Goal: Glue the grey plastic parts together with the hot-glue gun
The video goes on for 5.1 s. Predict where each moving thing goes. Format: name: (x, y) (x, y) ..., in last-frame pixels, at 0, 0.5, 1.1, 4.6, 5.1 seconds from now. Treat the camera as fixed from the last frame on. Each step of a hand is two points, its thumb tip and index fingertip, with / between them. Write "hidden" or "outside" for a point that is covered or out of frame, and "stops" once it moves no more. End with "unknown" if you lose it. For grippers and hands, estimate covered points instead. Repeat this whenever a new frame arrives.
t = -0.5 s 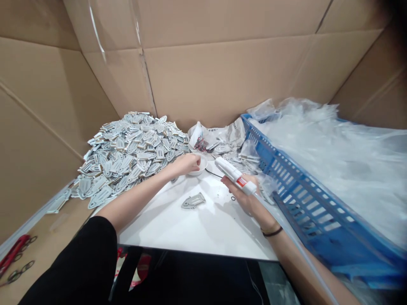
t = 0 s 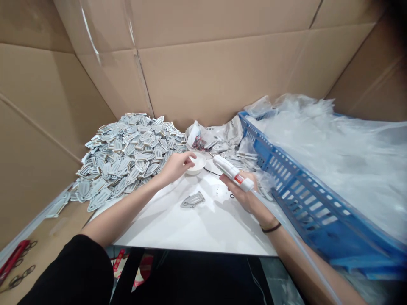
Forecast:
grey pointed plastic part: (193, 200) (193, 200) (191, 199) (193, 189) (191, 190)
left hand: (193, 164)/(195, 160) (187, 161)/(194, 161) (199, 195)/(204, 201) (201, 185)/(200, 178) (195, 177)/(200, 180)

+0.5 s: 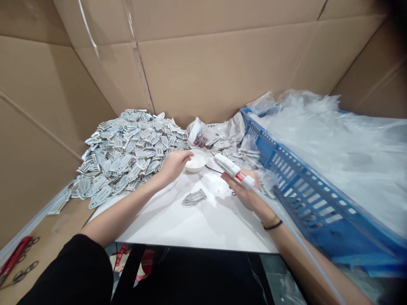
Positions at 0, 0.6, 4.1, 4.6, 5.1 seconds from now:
grey pointed plastic part: (195, 198) (192, 196) (194, 186) (192, 187) (192, 184)
left hand: (188, 158)/(195, 158) (200, 192)/(206, 198) (202, 183)/(201, 176) (196, 175)/(202, 177) (196, 174)/(195, 178)

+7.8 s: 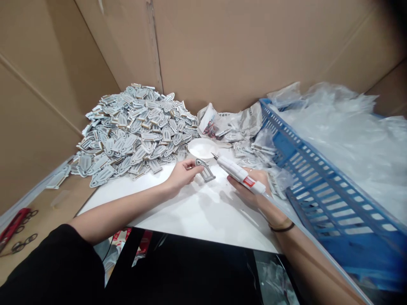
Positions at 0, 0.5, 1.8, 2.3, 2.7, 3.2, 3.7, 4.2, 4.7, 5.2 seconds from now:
white hot-glue gun: (241, 176) (235, 181) (236, 179) (238, 178) (240, 177) (242, 175) (262, 159) (248, 162) (252, 164) (258, 161)
grey pointed plastic part: (205, 170) (202, 169) (203, 169) (202, 168) (172, 147) (129, 131) hidden hidden hidden hidden
left hand: (206, 167)/(200, 169) (205, 169)/(203, 167) (205, 170)/(207, 167) (206, 171)/(208, 168) (178, 150)/(173, 152) (131, 131)/(129, 127) (197, 130)/(194, 135) (255, 159)/(251, 162) unknown
right hand: (229, 176)/(240, 187) (225, 184)/(236, 192) (226, 182)/(238, 192) unknown

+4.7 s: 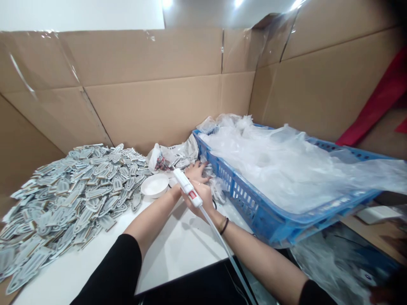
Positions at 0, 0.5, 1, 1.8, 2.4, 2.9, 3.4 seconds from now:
white hot-glue gun: (188, 188) (191, 184) (198, 180) (194, 183) (196, 180) (195, 180) (193, 178)
grey pointed plastic part: hidden hidden (179, 212) (161, 221) (161, 220) (164, 210) (160, 202)
right hand: (184, 190)/(186, 193) (185, 187)/(187, 191) (189, 181)/(193, 190) (185, 185)/(194, 195) (188, 183)/(196, 192) (189, 184)/(195, 191) (188, 182)/(193, 186)

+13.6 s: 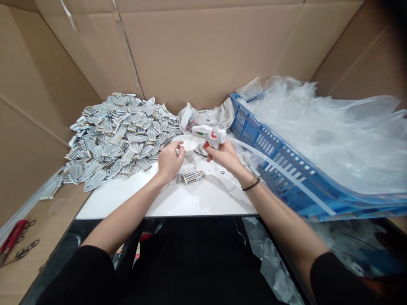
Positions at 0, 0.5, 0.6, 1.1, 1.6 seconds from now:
white hot-glue gun: (210, 136) (211, 144) (211, 144) (215, 144) (221, 140)
left hand: (182, 147)/(185, 143) (189, 150)/(194, 144) (190, 151)/(195, 143) (189, 151)/(194, 149) (186, 146)/(185, 147)
right hand: (208, 150)/(204, 149) (207, 158)/(201, 157) (208, 160)/(202, 158) (209, 157)/(204, 157) (215, 152)/(211, 153)

